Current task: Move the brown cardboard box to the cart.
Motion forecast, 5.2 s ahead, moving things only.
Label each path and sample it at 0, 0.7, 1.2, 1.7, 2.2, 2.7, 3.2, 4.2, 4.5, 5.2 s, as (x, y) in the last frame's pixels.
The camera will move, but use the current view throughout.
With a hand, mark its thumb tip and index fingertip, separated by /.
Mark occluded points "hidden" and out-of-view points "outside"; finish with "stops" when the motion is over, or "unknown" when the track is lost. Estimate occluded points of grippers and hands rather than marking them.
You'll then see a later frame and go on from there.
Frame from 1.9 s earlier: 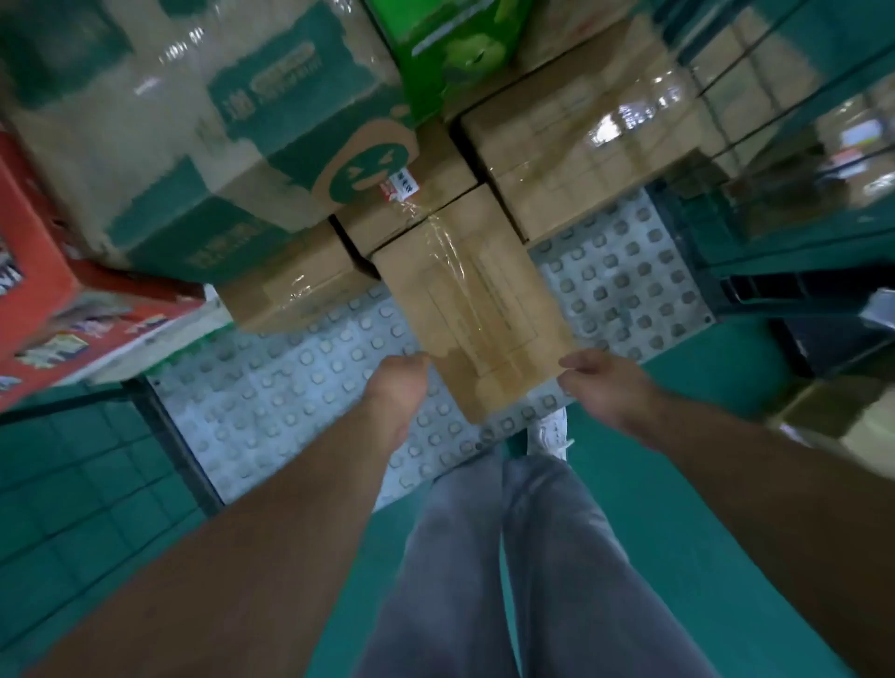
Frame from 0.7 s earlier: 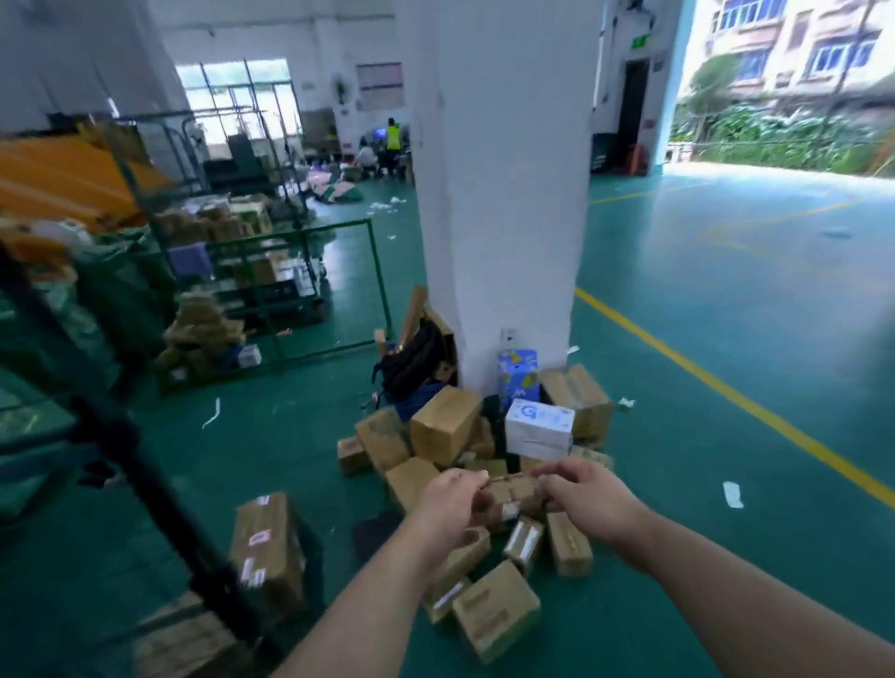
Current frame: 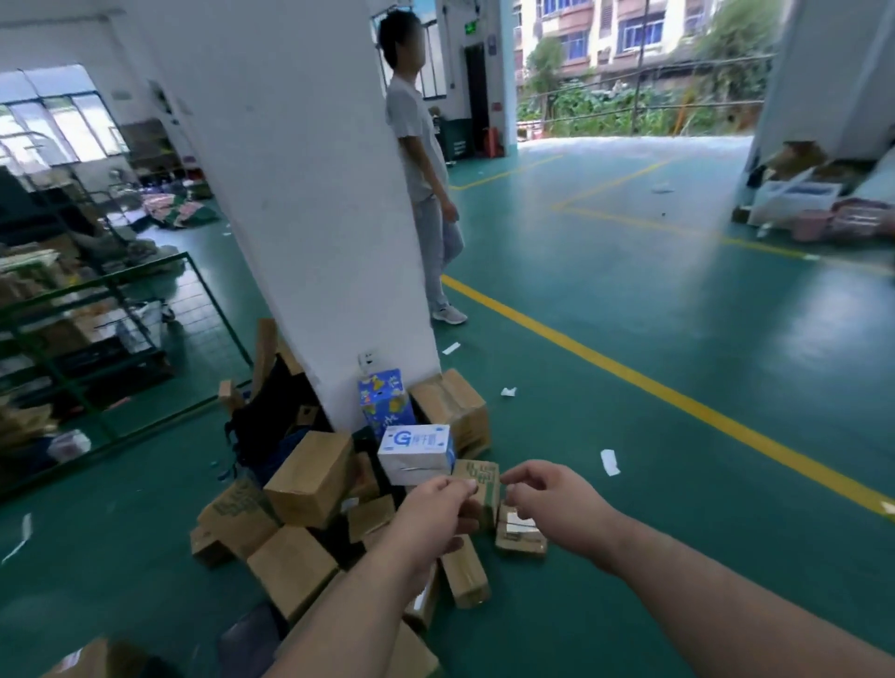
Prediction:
large brown FIFO cardboard box: (452, 410) (452, 410) (452, 410) (452, 410) (452, 410) (452, 410) (452, 410) (445, 410) (457, 390) (472, 348)
left hand: (472, 481)/(482, 491) (612, 367)/(616, 378) (593, 341)/(597, 349) (546, 325)/(550, 332) (529, 331)/(532, 338) (495, 322)/(498, 327) (458, 332)/(462, 336) (485, 400)/(481, 407) (484, 379)/(484, 390) (514, 319)/(509, 327)
right hand: (513, 488)/(499, 483) (662, 366)/(661, 371) (640, 334)/(638, 337) (591, 311)/(588, 315) (562, 312)/(557, 318) (522, 290)/(524, 299) (491, 291)/(496, 295) unknown

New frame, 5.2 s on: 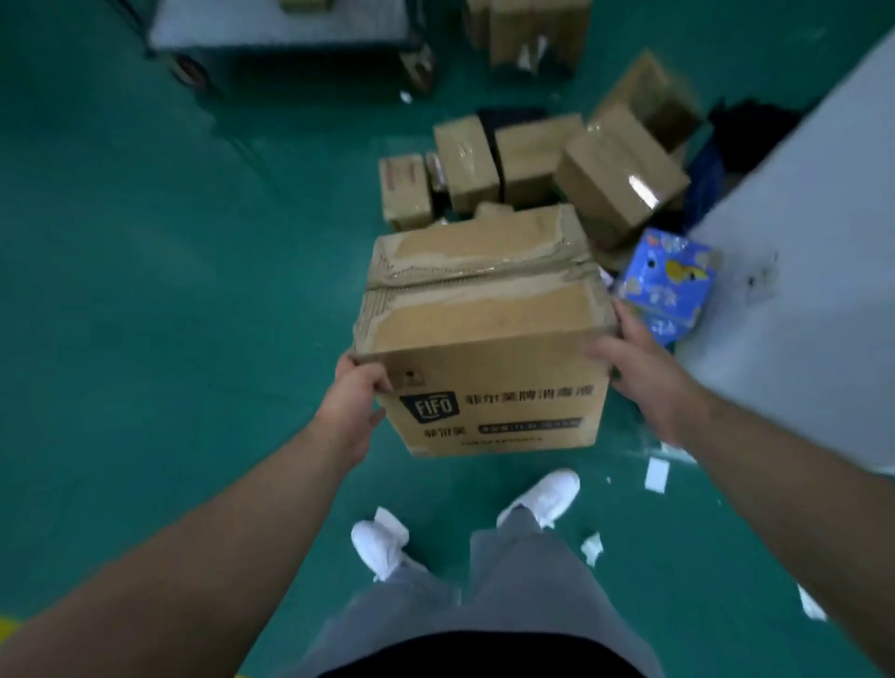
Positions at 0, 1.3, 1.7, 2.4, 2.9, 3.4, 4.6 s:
large brown FIFO cardboard box: (487, 333) outside outside outside outside outside outside
left hand: (388, 386)/(383, 358) outside outside outside outside outside outside
right hand: (577, 343)/(580, 293) outside outside outside outside outside outside

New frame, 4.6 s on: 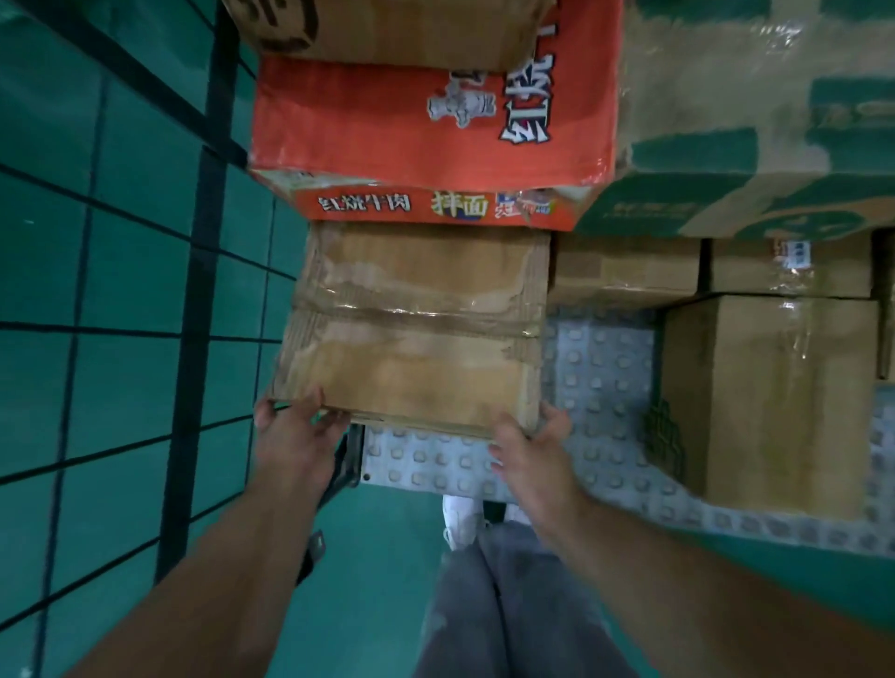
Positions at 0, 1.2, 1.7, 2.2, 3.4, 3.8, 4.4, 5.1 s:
large brown FIFO cardboard box: (417, 328) (419, 315) (427, 314) stops
left hand: (325, 396)/(292, 388) (392, 373)/(400, 405) outside outside unknown
right hand: (490, 408)/(509, 414) (522, 375)/(538, 379) outside outside unknown

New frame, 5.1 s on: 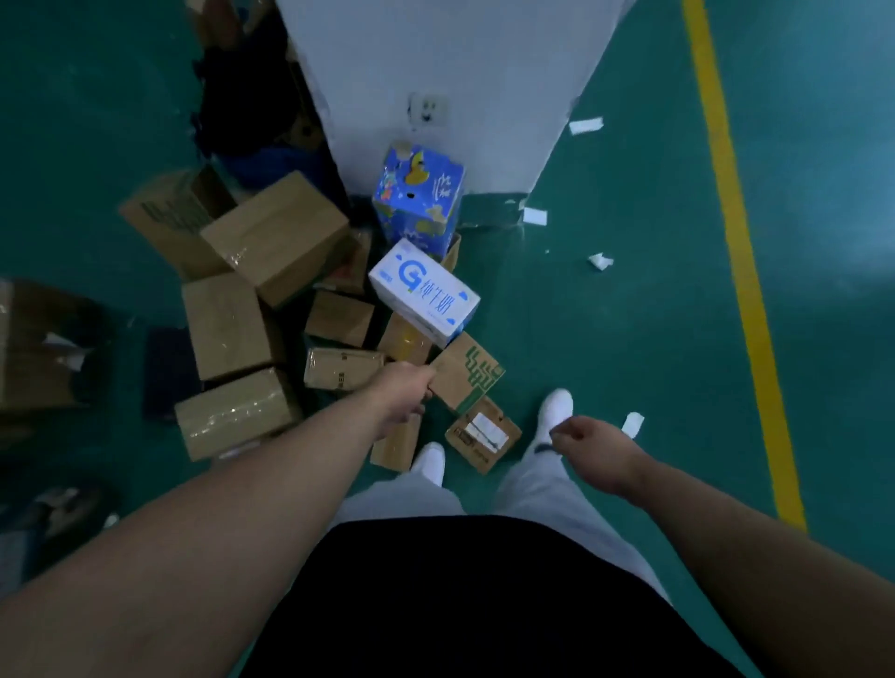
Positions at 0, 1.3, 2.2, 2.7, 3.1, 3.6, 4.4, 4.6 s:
brown box with green print and white label: (466, 372) (472, 393) (352, 431) outside outside outside outside outside
left hand: (432, 371)/(437, 384) (455, 405)/(453, 401) (430, 532)/(363, 503) outside outside outside outside outside
right hand: (557, 433)/(548, 438) (494, 371)/(486, 368) (418, 376)/(405, 364) outside outside outside outside outside

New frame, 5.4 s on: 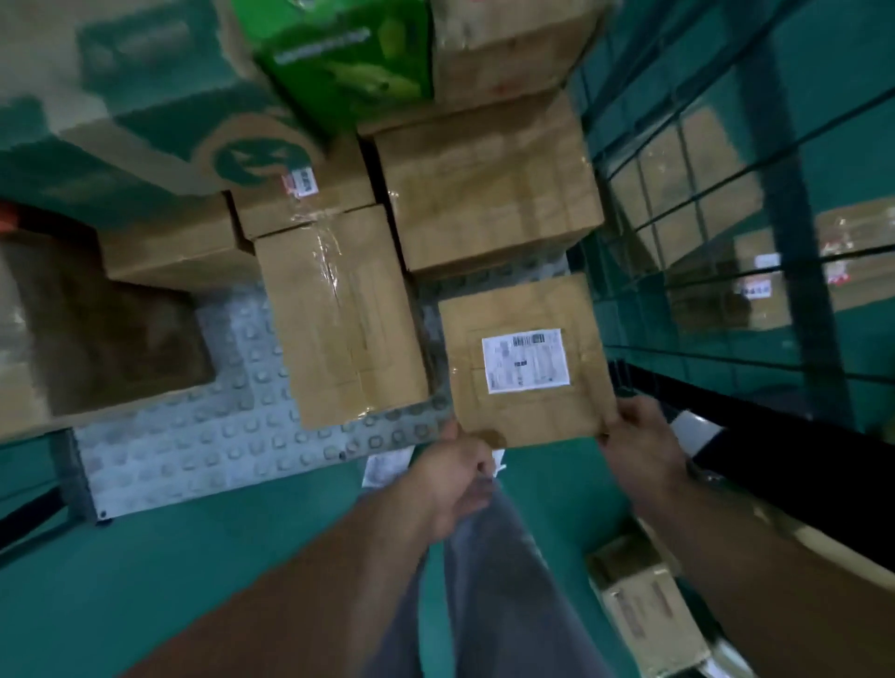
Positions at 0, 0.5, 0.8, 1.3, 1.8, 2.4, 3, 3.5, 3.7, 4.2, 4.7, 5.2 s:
brown box with green print and white label: (526, 362) (526, 318) (549, 303) (556, 308) stops
left hand: (493, 473)/(494, 435) (506, 408)/(488, 378) (528, 385)/(521, 374) (496, 410)/(505, 422) outside outside outside outside outside outside outside outside
right hand: (606, 413)/(607, 408) (605, 351)/(601, 346) unknown

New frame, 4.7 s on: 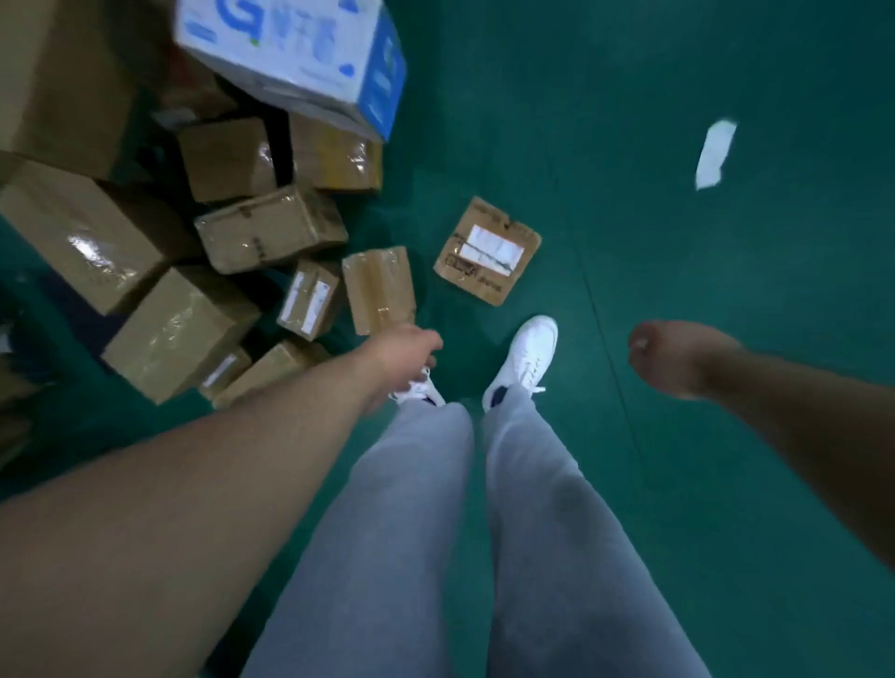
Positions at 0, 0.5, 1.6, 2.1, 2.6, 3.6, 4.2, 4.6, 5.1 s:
small flat brown box with white label: (487, 250) (487, 250) (416, 302) outside outside outside outside outside outside
left hand: (434, 339)/(433, 344) (442, 285)/(425, 266) (325, 359)/(326, 374) outside outside outside outside outside outside
right hand: (637, 344)/(633, 354) (502, 327)/(511, 319) (511, 269)/(535, 278) outside outside outside outside outside outside

